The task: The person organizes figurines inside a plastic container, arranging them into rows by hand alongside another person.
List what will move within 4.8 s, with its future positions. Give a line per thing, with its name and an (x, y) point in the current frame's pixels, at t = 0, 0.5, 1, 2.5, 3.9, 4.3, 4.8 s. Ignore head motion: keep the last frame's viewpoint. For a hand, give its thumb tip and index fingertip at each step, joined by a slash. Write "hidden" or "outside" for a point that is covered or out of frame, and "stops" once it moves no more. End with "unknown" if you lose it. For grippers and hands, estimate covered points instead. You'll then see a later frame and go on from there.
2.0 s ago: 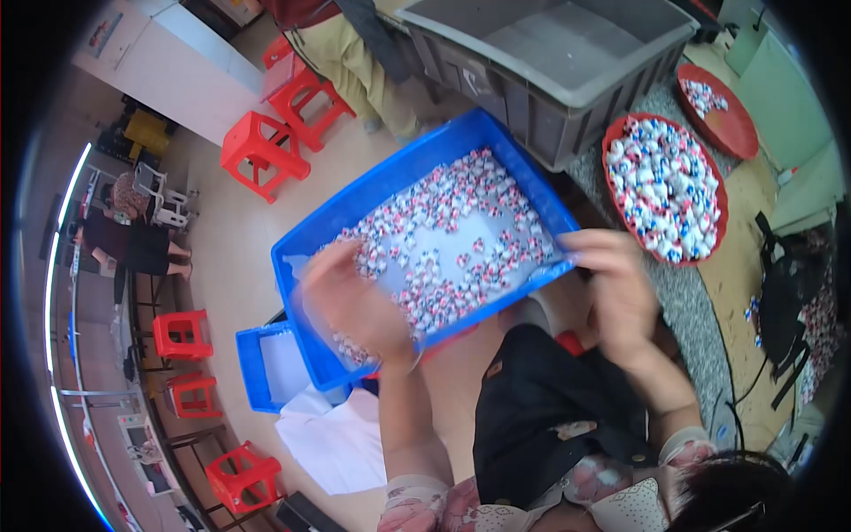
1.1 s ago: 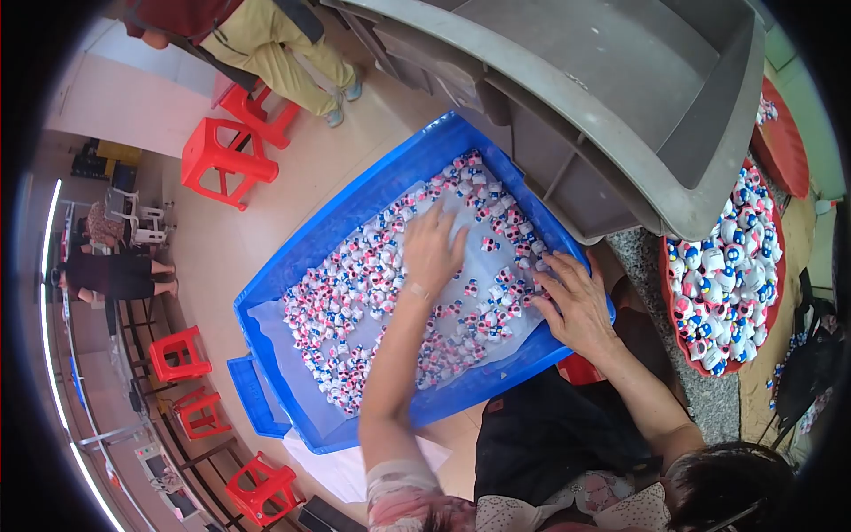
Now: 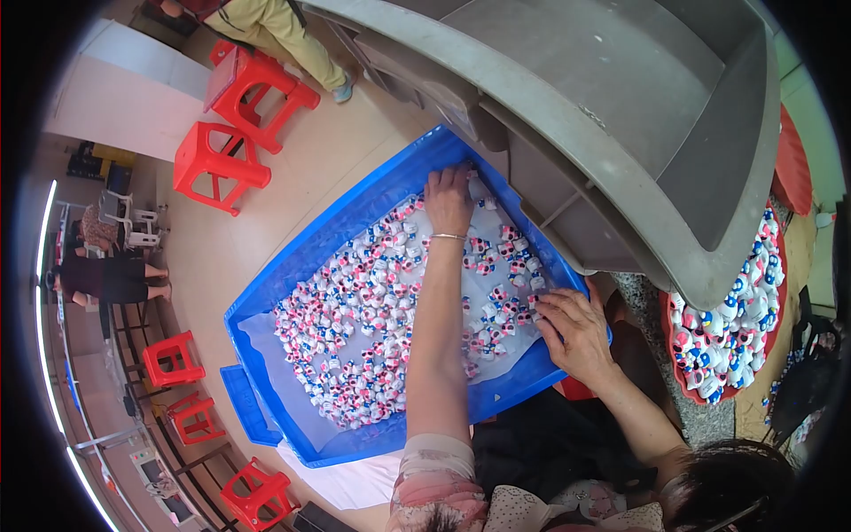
small white, pink and blue cat figurine: hidden hidden hidden hidden hidden (472, 233) (469, 215)
left hand: (462, 183)/(464, 170) (467, 192)/(466, 179) (469, 175)/(465, 170) (479, 207)/(475, 195) (492, 215)/(487, 198) (475, 279)/(472, 266) (476, 232)/(472, 218)

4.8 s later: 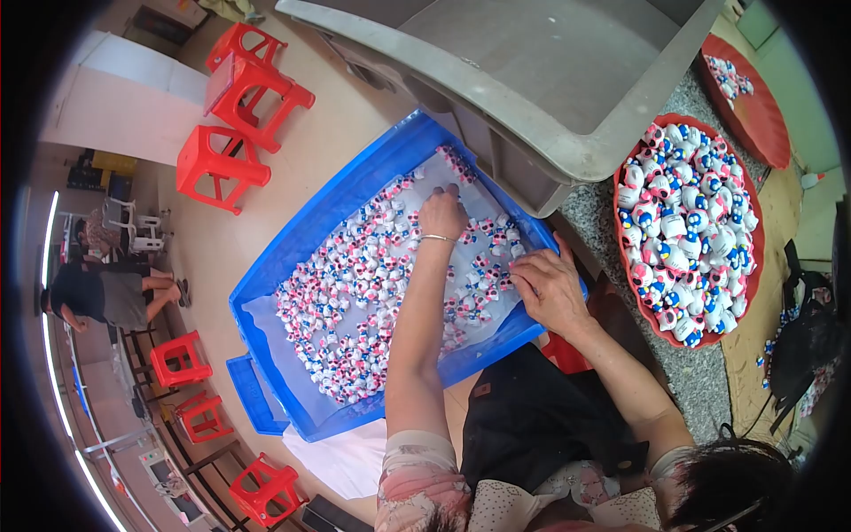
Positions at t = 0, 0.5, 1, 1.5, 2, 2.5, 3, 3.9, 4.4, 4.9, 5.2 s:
small white, pink and blue cat figurine: hidden hidden (462, 217) (479, 197) hidden hidden hidden hidden hidden hidden hidden
left hand: (458, 206)/(453, 193) (475, 201)/(463, 186) (467, 219)/(462, 211) (483, 217)/(485, 203) (494, 217)/(486, 203) (480, 268)/(478, 261) (507, 240)/(507, 226) (492, 230)/(489, 211) (499, 228)/(494, 212) (511, 254)/(517, 241) (510, 252)/(510, 239)

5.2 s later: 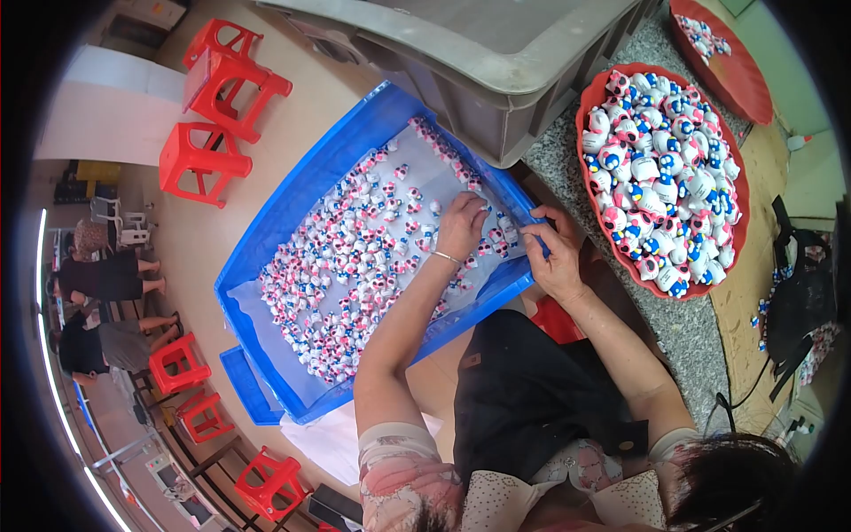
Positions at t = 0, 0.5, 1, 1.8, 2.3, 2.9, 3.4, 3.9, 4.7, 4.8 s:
left hand: (487, 217)/(486, 203) (486, 197)/(481, 191) (503, 229)/(499, 215) (494, 219)/(493, 205) (506, 252)/(515, 235) (503, 233)/(500, 221) (501, 253)/(505, 240) (511, 235)/(512, 225) (511, 253)/(512, 239) (511, 256)/(513, 242)
right hand: (529, 238)/(527, 229) (528, 240)/(527, 231) (530, 239)/(527, 229) (529, 241)/(527, 231) (533, 250)/(530, 233) (557, 275)/(560, 251) (567, 286)/(569, 263) (568, 302)/(567, 286) (570, 317)/(570, 304) (570, 317)/(570, 305)

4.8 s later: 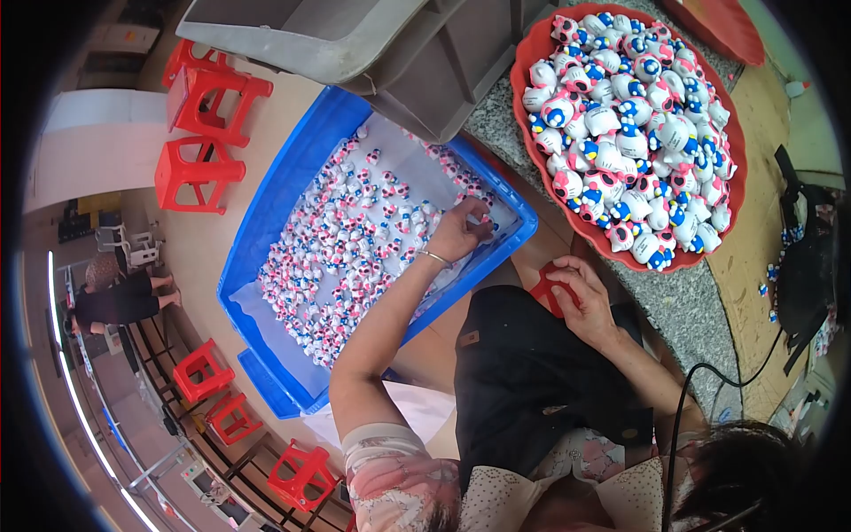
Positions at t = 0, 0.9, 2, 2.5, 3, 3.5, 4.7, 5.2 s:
left hand: (490, 229)/(492, 215) (427, 241)/(410, 225) (436, 344)/(404, 323) (358, 195)/(358, 193) (369, 134)/(367, 125) (370, 134)/(370, 124) (371, 132)/(362, 121) (370, 138)/(364, 130)
right hand: (555, 290)/(552, 278) (490, 285)/(480, 276) (454, 207)/(443, 194) (461, 200)/(450, 184) (460, 202)/(451, 188) stops

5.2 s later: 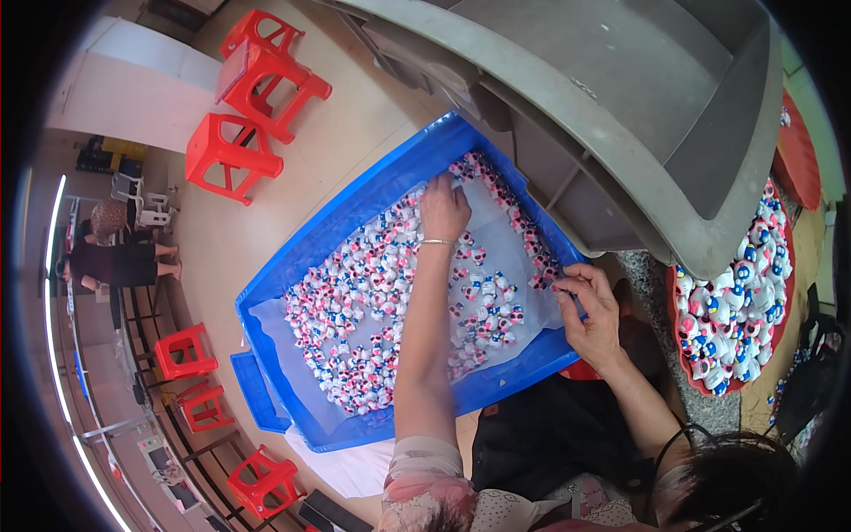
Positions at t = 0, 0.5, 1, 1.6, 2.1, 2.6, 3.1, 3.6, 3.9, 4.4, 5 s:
left hand: (457, 191)/(451, 180) (477, 198)/(470, 190) (467, 247)/(473, 237) (481, 211)/(468, 198) (490, 234)/(486, 219) (444, 229)/(441, 217) (489, 240)/(483, 224) (507, 238)/(493, 223) (532, 297)/(538, 281) (537, 292)/(535, 276) (451, 223)/(453, 210)
right hand: (563, 297)/(558, 286) (560, 297)/(557, 286) (562, 297)/(558, 284) (565, 298)/(561, 286) (564, 298)/(561, 285) (568, 296)/(564, 283) (565, 297)/(561, 286) (589, 287)/(589, 275) (596, 284)/(596, 269) (589, 286)/(590, 275) (586, 287)/(586, 278)

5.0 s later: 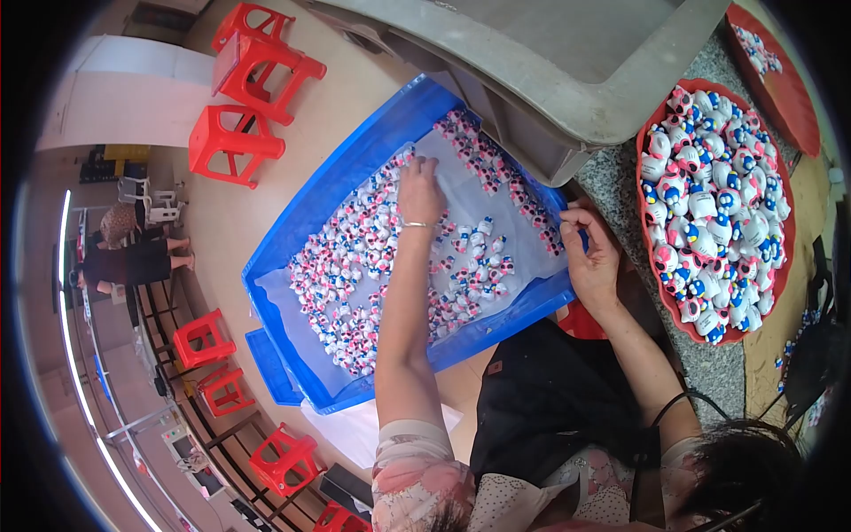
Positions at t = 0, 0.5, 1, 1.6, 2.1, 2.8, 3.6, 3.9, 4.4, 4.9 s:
left hand: (437, 178)/(437, 165) (496, 215)/(491, 200) (502, 209)/(491, 193) (499, 227)/(500, 216) (503, 231)/(507, 223) (495, 250)/(497, 232) (518, 238)/(522, 222) (512, 270)/(517, 255) (515, 262)/(528, 252) (506, 241)/(502, 233)
right hand: (564, 227)/(563, 218) (562, 228)/(562, 218) (561, 229)/(560, 219) (565, 225)/(564, 212) (562, 227)/(560, 219) (567, 227)/(566, 214) (575, 256)/(574, 244) stops

